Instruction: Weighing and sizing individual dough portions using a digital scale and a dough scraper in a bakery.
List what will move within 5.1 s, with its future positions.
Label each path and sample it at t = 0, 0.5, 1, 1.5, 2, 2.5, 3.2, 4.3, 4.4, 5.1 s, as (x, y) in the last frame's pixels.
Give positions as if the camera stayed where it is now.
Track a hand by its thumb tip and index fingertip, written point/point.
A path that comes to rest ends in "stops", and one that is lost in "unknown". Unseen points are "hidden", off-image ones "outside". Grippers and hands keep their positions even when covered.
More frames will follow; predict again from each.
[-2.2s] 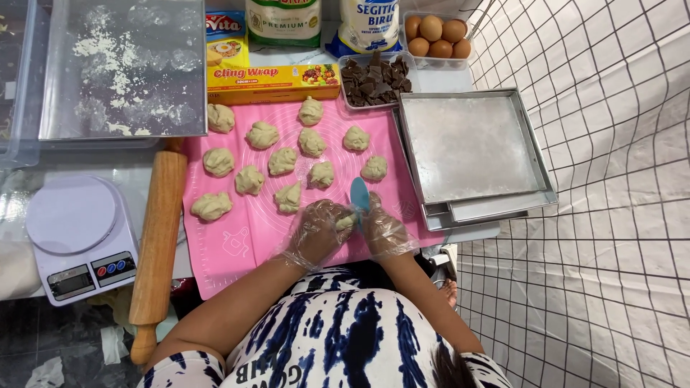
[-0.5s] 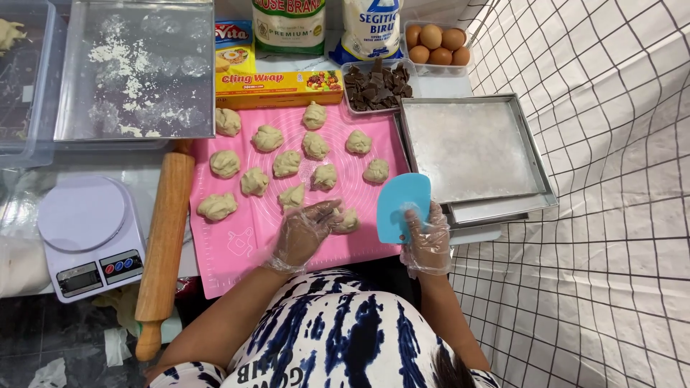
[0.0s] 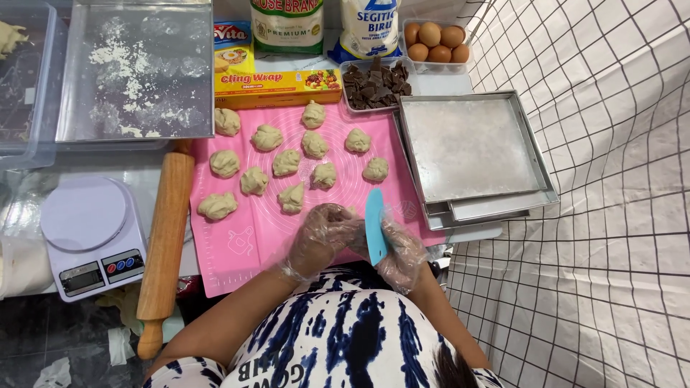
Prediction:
blue plastic dough scraper: (375, 225) (399, 208) (393, 210) (394, 213) (399, 209) (400, 209) (397, 210) (393, 210) (389, 210) (361, 202)
pale dough portion: (346, 220) (348, 219) (345, 226) (65, 204) (51, 220) (51, 220) (73, 209) (348, 216) stops
left hand: (352, 240)/(348, 210) (365, 243)/(348, 212) (349, 239)/(348, 225) (78, 199)/(62, 194) outside outside (91, 208)/(69, 199) (348, 227)/(353, 206) (357, 232)/(353, 206) (353, 228)/(350, 207)
right hand: (373, 214)/(363, 214) (406, 205)/(395, 205) (404, 214)/(400, 207) (401, 208)/(398, 206) (407, 205)/(408, 197) (409, 207)/(406, 199) (406, 210)/(403, 205) (411, 211)/(394, 208) (385, 217)/(391, 210) (369, 223)/(372, 216)

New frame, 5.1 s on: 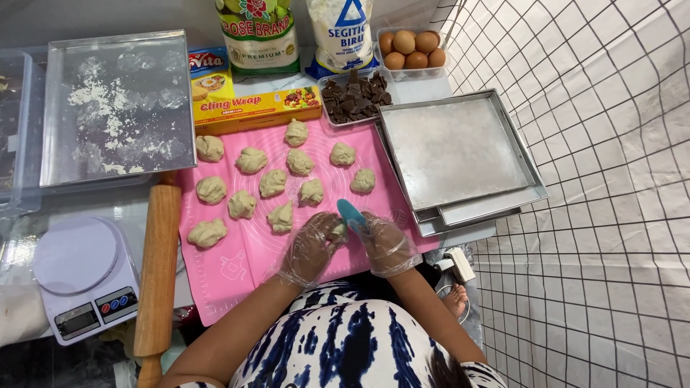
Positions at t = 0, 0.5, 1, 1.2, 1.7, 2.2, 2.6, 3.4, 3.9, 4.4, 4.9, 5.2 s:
blue plastic dough scraper: (351, 214) (335, 214) (382, 203) (382, 213) (373, 217) (370, 239) (389, 230) (386, 215) (384, 219) (384, 217) (394, 215) (398, 215)
pale dough portion: (337, 230) (337, 230) (336, 230) (333, 229) (330, 231) (334, 230) (337, 228) (339, 228) (281, 225) (94, 238) (78, 250) (78, 250)
left hand: (346, 242)/(341, 221) (342, 241)/(341, 225) (351, 249)/(340, 217) (346, 240)/(338, 214) (331, 242)/(325, 230) (362, 245)/(352, 230) (345, 244)/(334, 223) (350, 247)/(346, 223) (290, 232)/(280, 217) (110, 241)/(77, 228) outside (8, 256)/outside
right hand: (362, 235)/(364, 227) (348, 221)/(354, 218) (384, 209)/(390, 199) (387, 213)/(388, 203) (379, 216)/(376, 215) (365, 230)/(365, 235) (389, 215)/(386, 227) (395, 212)/(395, 209) (388, 214)/(395, 212) (393, 211)/(392, 205) (404, 210)/(400, 202) (409, 209)/(405, 199)

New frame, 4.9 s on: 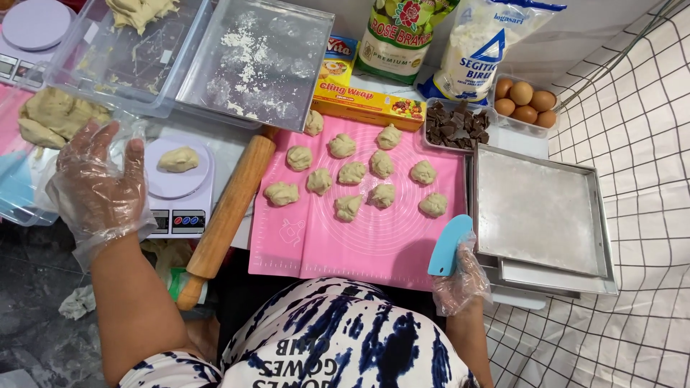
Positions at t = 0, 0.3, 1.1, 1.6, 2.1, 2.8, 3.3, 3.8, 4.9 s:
blue plastic dough scraper: (450, 245) (452, 247) (438, 243) (436, 238) (431, 235) (416, 229) (448, 229) (451, 238) (445, 232)
small dough scrap: hidden hidden hidden (414, 249) (409, 245) (386, 243) (192, 124) hidden hidden
left hand: (141, 138)/(118, 130) (143, 140)/(121, 133) (377, 257)/(383, 240) (390, 257)/(387, 245) (381, 242)/(373, 229) (375, 242)/(373, 227) (192, 129)/(183, 127) (134, 42)/(103, 18) (139, 32)/(119, 14)
right hand: (463, 244)/(459, 235) (468, 245)/(465, 234) (440, 239)/(432, 244) (439, 247)/(425, 240) (443, 259)/(424, 234) (409, 235)/(403, 227) (457, 230)/(441, 223) (456, 232)/(445, 230) (448, 228)/(438, 229)

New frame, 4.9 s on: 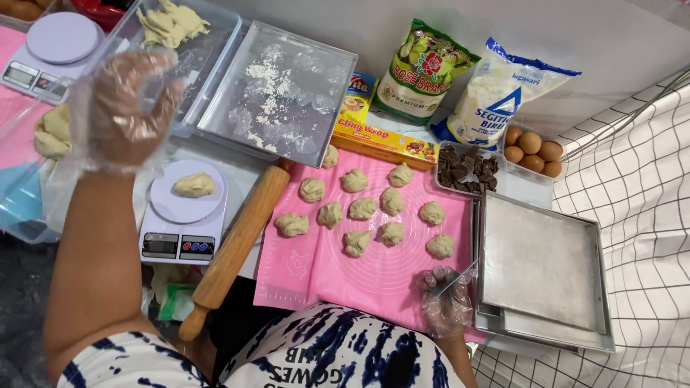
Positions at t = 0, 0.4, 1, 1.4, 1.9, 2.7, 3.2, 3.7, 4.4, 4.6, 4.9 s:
blue plastic dough scraper: (455, 280) (456, 283) (455, 284) (456, 283) (453, 280) (448, 278) (443, 268) (434, 262) stops
pale dough portion: (194, 185) (199, 185) (187, 180) (153, 173) (322, 233) (390, 270) stops
left hand: (178, 73)/(161, 56) (210, 201)/(193, 174) (199, 172)/(187, 172) (143, 158)/(144, 160) (325, 249)/(322, 222) (401, 297)/(404, 262) (340, 264)/(334, 236) (343, 260)/(338, 233) stops
right hand: (458, 277)/(448, 276) (461, 282)/(451, 280) (464, 281)/(450, 281) (464, 282)/(452, 280) (458, 280)/(447, 279) (457, 278)/(445, 275) (456, 275)/(443, 267) (441, 271)/(437, 259) (427, 283)/(426, 273) (428, 282)/(425, 274) (430, 278)/(425, 273)

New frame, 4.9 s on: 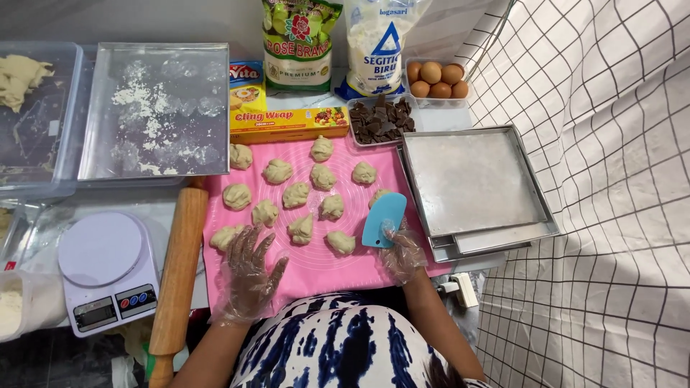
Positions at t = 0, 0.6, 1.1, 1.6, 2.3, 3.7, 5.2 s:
blue plastic dough scraper: (383, 220) (385, 220) (386, 221) (386, 220) (384, 220) (440, 205) (443, 171)
right hand: (388, 234)/(382, 231) (391, 228)/(383, 222) (391, 233)/(387, 219) (393, 230)/(384, 219) (391, 225)/(385, 211) (441, 227)/(464, 207) (455, 190)/(471, 169)

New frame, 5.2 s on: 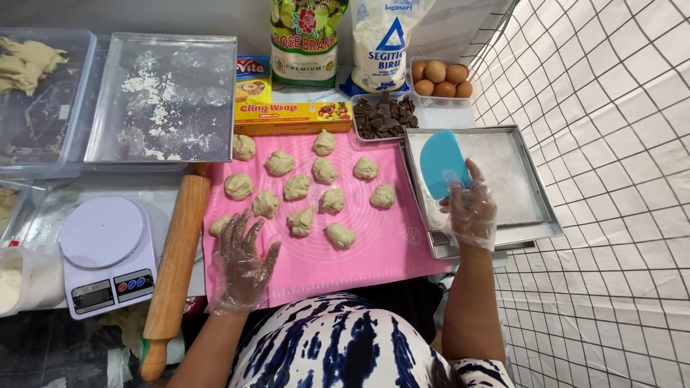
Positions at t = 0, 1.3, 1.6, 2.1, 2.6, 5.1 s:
blue plastic dough scraper: (444, 164) (411, 136) (419, 144) (428, 158) stops
pale dough portion: (341, 235) (341, 235) (341, 235) (341, 235) (341, 235) (365, 226)
left hand: (279, 236)/(260, 215) (282, 235)/(262, 213) (280, 235)/(260, 213) (274, 232)/(251, 214) (213, 185)/(217, 180) (244, 233)/(235, 229)
right hand: (455, 183)/(472, 162) (404, 153)/(394, 129) (407, 160)/(398, 142) (363, 246)/(378, 219) (359, 243)/(371, 212) (354, 228)/(363, 201)

